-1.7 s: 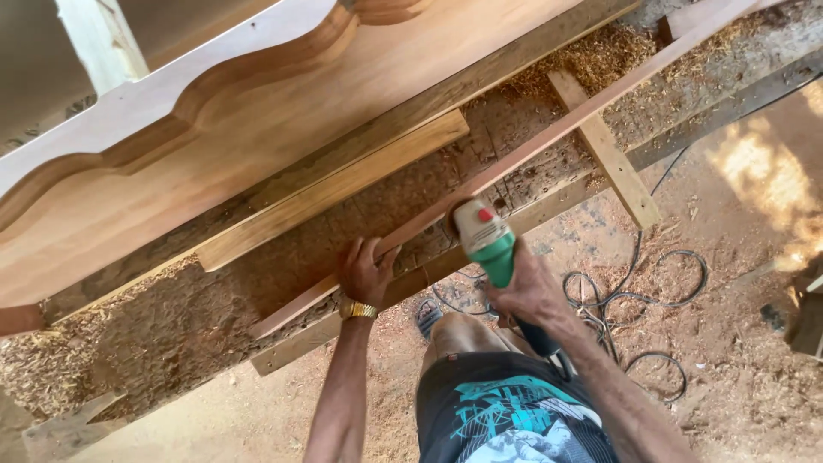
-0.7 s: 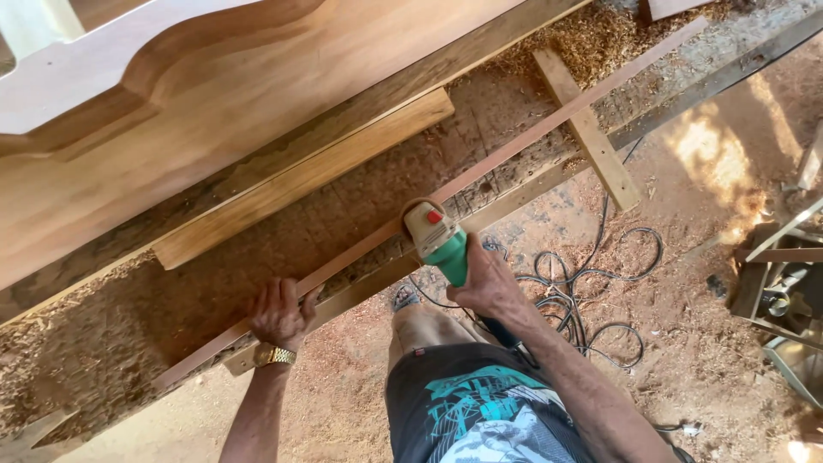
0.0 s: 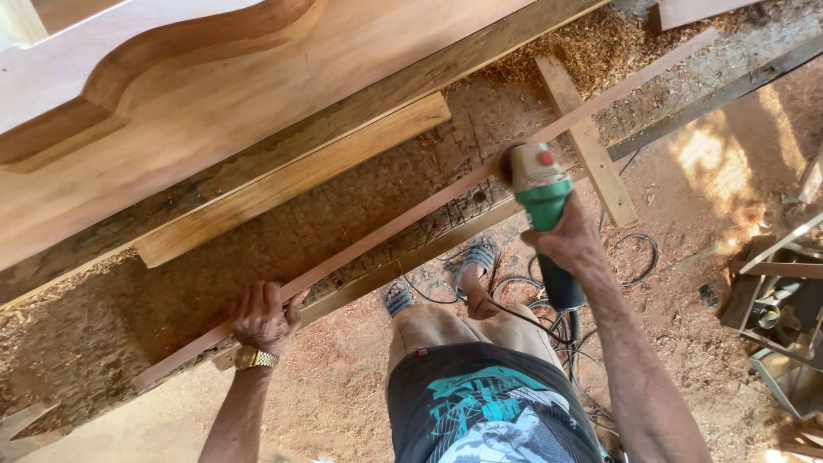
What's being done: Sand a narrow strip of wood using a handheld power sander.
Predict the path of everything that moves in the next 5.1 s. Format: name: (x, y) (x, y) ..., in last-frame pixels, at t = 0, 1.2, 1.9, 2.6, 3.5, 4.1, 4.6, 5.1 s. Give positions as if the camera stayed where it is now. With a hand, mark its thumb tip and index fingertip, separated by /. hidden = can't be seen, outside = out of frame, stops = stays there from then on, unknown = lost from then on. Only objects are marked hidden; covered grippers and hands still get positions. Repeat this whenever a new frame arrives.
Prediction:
green handheld power sander: (547, 216) (460, 251) (578, 203) (539, 279) (455, 263) (567, 219) (654, 189) (519, 241)
long reddish wood strip: (447, 194) (450, 191) (443, 197) (398, 208) (346, 250) (382, 234) (381, 240) (360, 252)
left hand: (301, 294)/(275, 296) (305, 284)/(275, 287) (289, 282)/(258, 291) (384, 228)/(370, 219) (346, 269)/(311, 266) (339, 268)/(309, 265) (332, 270)/(308, 268) (341, 269)/(313, 266)
right hand: (519, 241)/(545, 207) (457, 289)/(466, 241) (562, 236)/(588, 181) (510, 299)/(543, 268) (446, 293)/(467, 260) (552, 252)/(576, 206) (626, 213)/(656, 169) (511, 282)/(527, 228)

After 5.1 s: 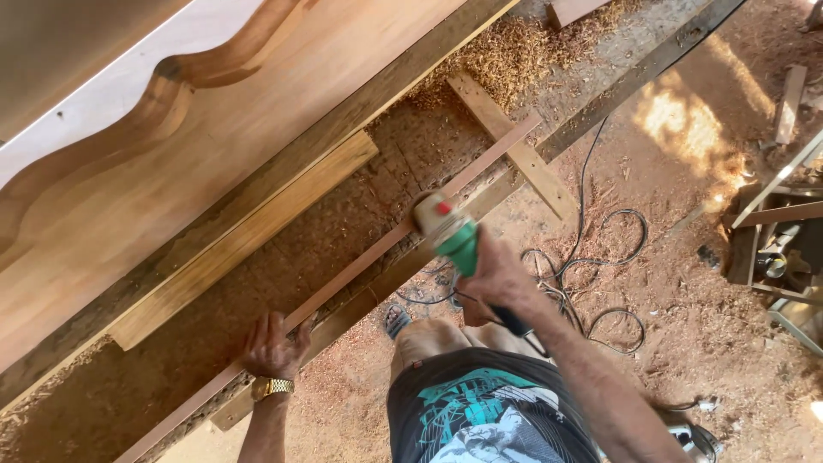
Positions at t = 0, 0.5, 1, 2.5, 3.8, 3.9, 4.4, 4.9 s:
green handheld power sander: (462, 251) (468, 247) (494, 292) (447, 259) (627, 250) (615, 261) (444, 287) (359, 346)
long reddish wood strip: (324, 296) (318, 299) (310, 306) (319, 294) (453, 171) (460, 168) (448, 176) (443, 162)
left hand: (307, 317)/(282, 320) (314, 314)/(285, 318) (300, 319)/(288, 291) (304, 315)/(295, 290) (432, 202)/(429, 179) (413, 223)/(410, 197) (298, 365)/(248, 343) (293, 364)/(268, 351)
right hand: (463, 292)/(467, 237) (459, 288)/(469, 229) (474, 315)/(498, 277) (446, 290)/(457, 252) (585, 260)/(625, 234) (570, 272)/(611, 245) (433, 315)/(446, 273) (365, 378)/(373, 327)

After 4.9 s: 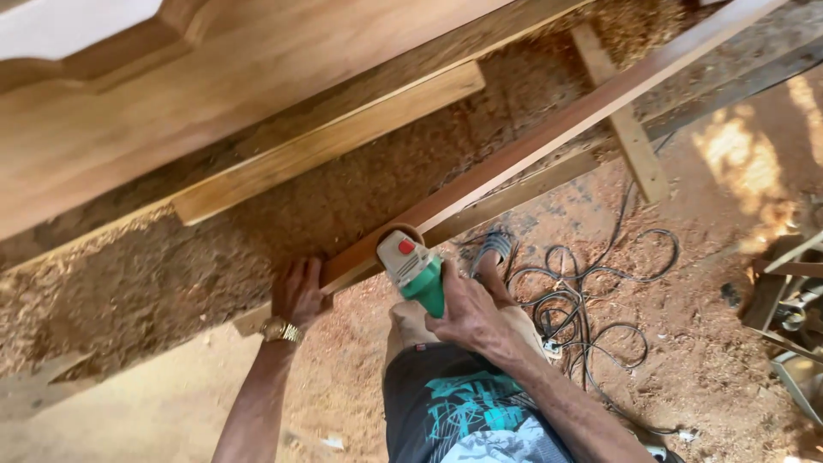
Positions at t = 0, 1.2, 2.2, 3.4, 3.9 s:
green handheld power sander: (426, 287) (592, 205) (679, 232) (467, 384) (521, 341)
long reddish wood strip: (547, 138) (536, 155) (588, 134) (589, 180) (600, 175)
left hand: (335, 290)/(316, 270) (316, 303)/(299, 274) (375, 284)/(358, 275) (396, 280)/(410, 275) (406, 286)/(414, 280)
right hand: (425, 319)/(443, 274) (578, 239)/(602, 193) (639, 249)/(683, 206) (458, 412)/(467, 360) (505, 371)/(522, 329)

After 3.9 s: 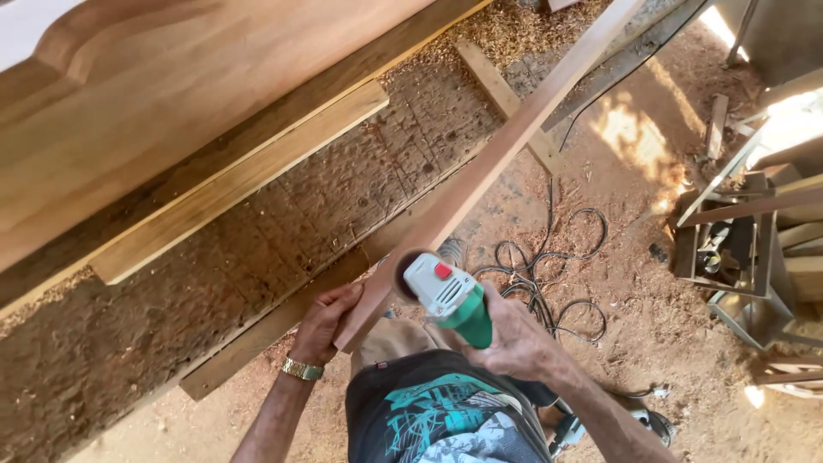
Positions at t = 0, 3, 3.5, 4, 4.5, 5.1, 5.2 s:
green handheld power sander: (467, 315) hidden (482, 291) (468, 274) (425, 297) (479, 324) (479, 326)
long reddish wood strip: (502, 148) (100, 460) outside stops
short yellowish wood strip: (242, 181) (242, 181) (245, 189) (324, 197) (361, 229) (371, 198) (372, 198)
left hand: (355, 294)/(363, 286) (176, 439)/outside (128, 249)/(74, 277) (255, 321)/(226, 318) (278, 336)/(252, 317) (271, 280)/(312, 309) (270, 279)/(310, 309)

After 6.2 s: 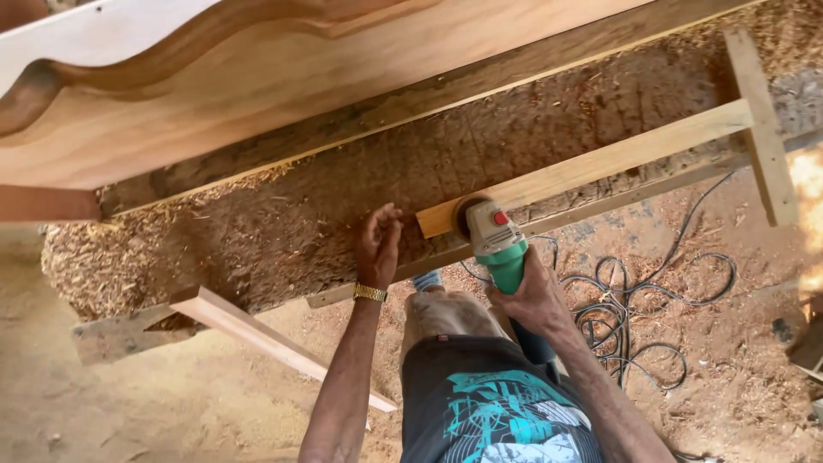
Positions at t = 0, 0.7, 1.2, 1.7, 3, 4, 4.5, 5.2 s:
green handheld power sander: (505, 266) (476, 265) (458, 265) (493, 263) (521, 258) (540, 240) (615, 219) (584, 221)
short yellowish wood strip: (585, 168) (585, 168) (585, 168) (585, 168) (585, 168) (597, 175) (606, 175) (613, 170)
left hand: (399, 229)/(394, 207) (352, 288)/(345, 292) (353, 236)/(350, 232) (360, 227)/(356, 221) (388, 193)/(399, 181) (425, 230)/(421, 211) (423, 231)/(419, 213) (418, 218)/(416, 210)
right hand: (483, 291)/(508, 260) (453, 288)/(478, 257) (440, 291)/(466, 259) (468, 288)/(495, 256) (499, 282)/(524, 249) (528, 268)/(548, 236) (597, 246)/(622, 215) (566, 250)/(592, 217)

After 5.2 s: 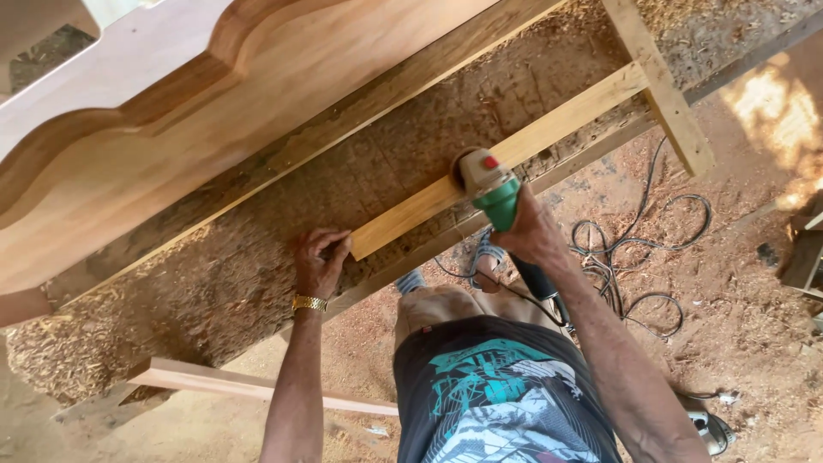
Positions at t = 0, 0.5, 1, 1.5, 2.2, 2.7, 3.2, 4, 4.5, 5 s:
green handheld power sander: (499, 207) (409, 259) (478, 238) (543, 203) (467, 248) (456, 255) (540, 228) (536, 222) (438, 246) (546, 198)
short yellowish wood strip: (502, 157) (487, 161) (490, 164) (494, 163) (500, 162) (438, 208) stops
left hand: (351, 238)/(348, 231) (329, 230)/(345, 227) (353, 241)/(351, 231) (351, 243)/(350, 233) (374, 258)/(365, 226) (368, 239)/(362, 228) (397, 249)/(366, 232) stops
right hand: (487, 238)/(507, 200) (418, 292)/(426, 242) (472, 270)/(486, 233) (531, 234)/(550, 199) (461, 280)/(484, 241) (453, 285)/(473, 253) (530, 257)/(549, 225) (525, 252)/(543, 219) (445, 277)/(456, 233) (533, 229)/(554, 198)

